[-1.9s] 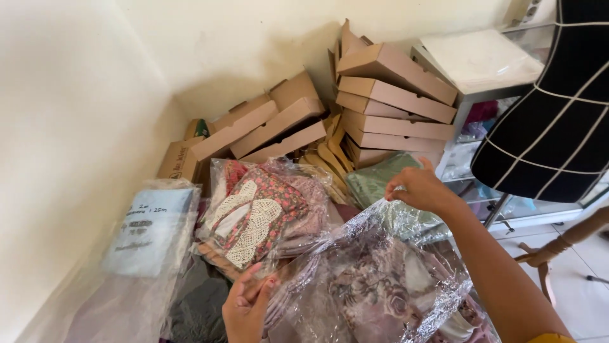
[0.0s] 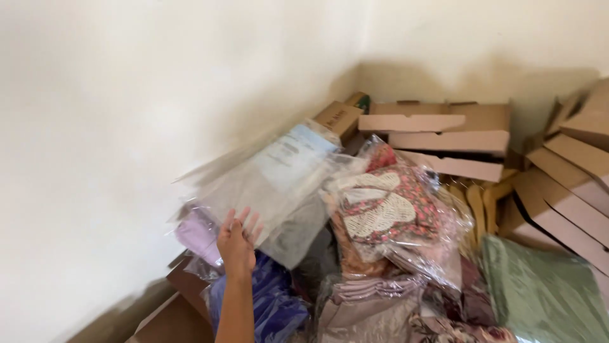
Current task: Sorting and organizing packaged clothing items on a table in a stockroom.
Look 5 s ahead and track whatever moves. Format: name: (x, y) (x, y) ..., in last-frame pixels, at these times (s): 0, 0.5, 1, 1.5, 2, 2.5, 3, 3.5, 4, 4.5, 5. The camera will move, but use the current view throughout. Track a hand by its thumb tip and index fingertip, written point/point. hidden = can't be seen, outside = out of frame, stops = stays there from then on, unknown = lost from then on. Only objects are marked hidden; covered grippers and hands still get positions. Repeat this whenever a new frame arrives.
floral garment with lace collar: (390, 205) (390, 205) (390, 205) (399, 215) (423, 260) (433, 285) (430, 286) (424, 279) (422, 276) (424, 280) (456, 298)
clear plastic bag: (392, 207) (392, 207) (392, 207) (400, 217) (422, 270) (428, 291) (430, 294) (420, 285) (415, 281) stops
left hand: (238, 218)/(232, 210) (330, 264)/(333, 248) (375, 265)/(373, 227) (404, 247)/(413, 233) (398, 258)/(400, 235) (399, 251)/(378, 227) (390, 246)/(375, 229) (389, 244)/(376, 229) (383, 240)/(372, 228) (384, 241)/(374, 229) (375, 225)/(377, 232)

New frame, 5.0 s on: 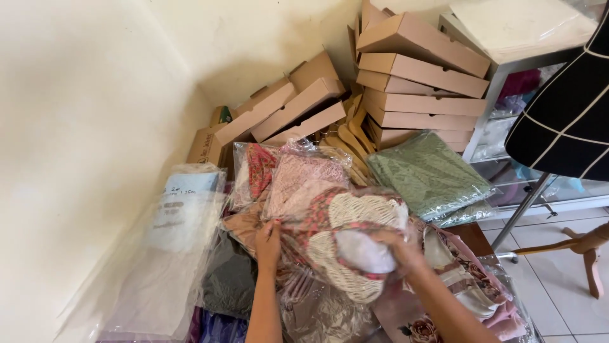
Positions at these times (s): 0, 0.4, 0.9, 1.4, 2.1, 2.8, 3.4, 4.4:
floral garment with lace collar: (347, 238) (454, 230) (423, 305) (409, 294) stops
clear plastic bag: (333, 240) (300, 208) (342, 216) (348, 238) (364, 260) (381, 263) (378, 224) (371, 229)
left hand: (278, 221)/(285, 225) (235, 230)/(243, 230) (244, 246)/(251, 238) (254, 261)/(260, 249) (311, 298)/(291, 262) (311, 277)/(320, 263) (275, 262)/(281, 247) (270, 256)/(281, 239)
right hand: (372, 236)/(378, 221) (494, 228)/(485, 205) (438, 270)/(426, 237) (465, 280)/(443, 234) (452, 252)/(447, 245) (423, 296)/(409, 271) (471, 229)/(483, 201) (429, 155)/(429, 155)

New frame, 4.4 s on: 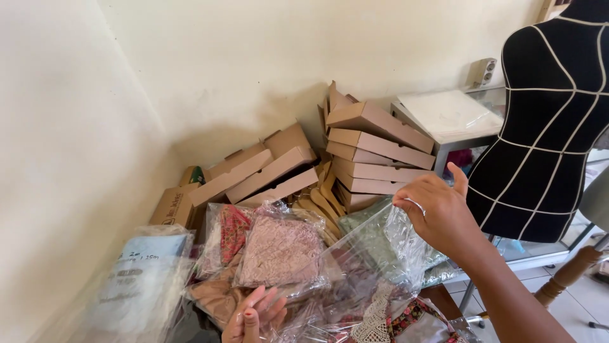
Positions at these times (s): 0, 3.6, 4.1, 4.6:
packaged pink lace garment: (281, 251) (280, 245) (285, 235) (280, 234)
left hand: (248, 310)/(259, 292) (274, 278)/(261, 269) (269, 251)/(249, 250) (234, 245)/(233, 246)

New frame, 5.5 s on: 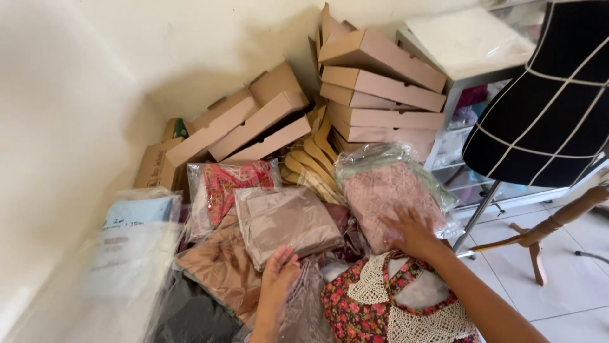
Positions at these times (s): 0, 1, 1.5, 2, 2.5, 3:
packaged pink lace garment: (392, 200) (377, 207) stops
packaged beige garment: (287, 223) (287, 223) (280, 214) (331, 156) (403, 197) (403, 197)
packaged mauve garment: (304, 310) (304, 310) (304, 310) (304, 310) (304, 310) (296, 340)
left hand: (294, 265)/(285, 247) (279, 277)/(270, 260) (277, 298)/(268, 279) (241, 324)/(237, 310) (253, 328)/(244, 308) (266, 341)/(255, 342)
right hand: (387, 243)/(381, 217) (443, 304)/(437, 290) (301, 253)/(291, 224) (374, 162)/(381, 153) (439, 234)/(454, 224) (367, 326)/(364, 308)

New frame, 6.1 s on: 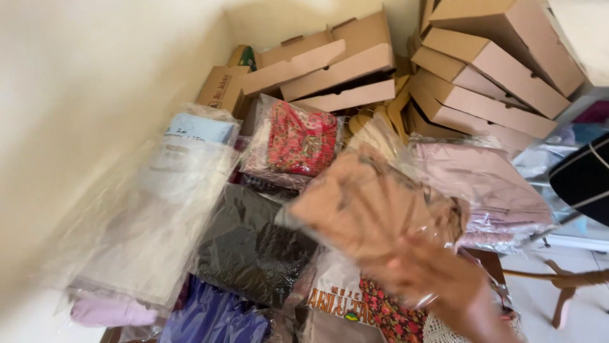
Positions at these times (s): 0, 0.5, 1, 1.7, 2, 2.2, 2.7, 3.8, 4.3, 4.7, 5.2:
copper brown garment: (376, 212) (392, 273) (391, 272) (380, 277) (373, 276) (360, 271) (360, 274) (497, 230) (446, 331) outside outside
clear plastic bag: (376, 205) (388, 266) (390, 263) (379, 271) (372, 270) (360, 264) (352, 265) (282, 214) (299, 201) (316, 212) (316, 225)
right hand: (408, 277)/(395, 260) (446, 275)/(459, 248) (489, 255)/(489, 245) (474, 239)/(463, 242) (433, 268)/(427, 255) (424, 269)/(422, 264) (395, 292)/(395, 247) (513, 236)/(544, 209) outside (451, 313)/(452, 268) (440, 236)/(442, 212)

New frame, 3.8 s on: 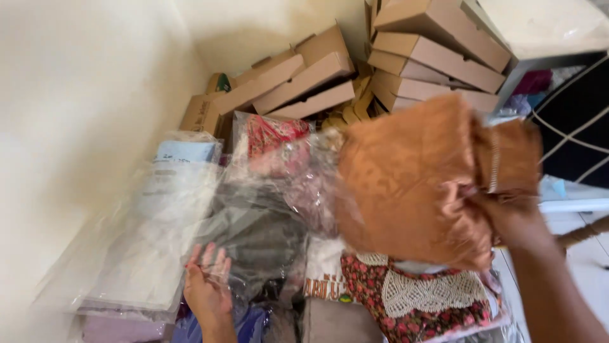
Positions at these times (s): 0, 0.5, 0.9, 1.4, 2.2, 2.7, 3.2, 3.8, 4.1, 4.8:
copper brown garment: (428, 181) (421, 285) (427, 289) stops
clear plastic bag: (271, 214) (285, 201) (302, 207) (302, 217) (349, 187) (377, 211) (371, 238) (384, 222) (408, 208) (393, 207)
left hand: (190, 262)/(203, 246) (219, 253)/(226, 236) (240, 244)/(246, 228) (237, 260)/(244, 243) (284, 260)/(287, 251) (311, 280)/(312, 265) (364, 298)/(360, 285) (308, 245)/(316, 240) (327, 254)/(333, 247) (340, 231)/(349, 229)
right hand: (464, 193)/(486, 165) (447, 338)/(432, 330) (427, 272)/(426, 234) (410, 207)/(411, 187) (447, 194)/(456, 173) (469, 178)/(484, 158) (386, 285)/(385, 260) (436, 289)/(428, 257) (470, 245)/(476, 220) (418, 263)/(412, 267)

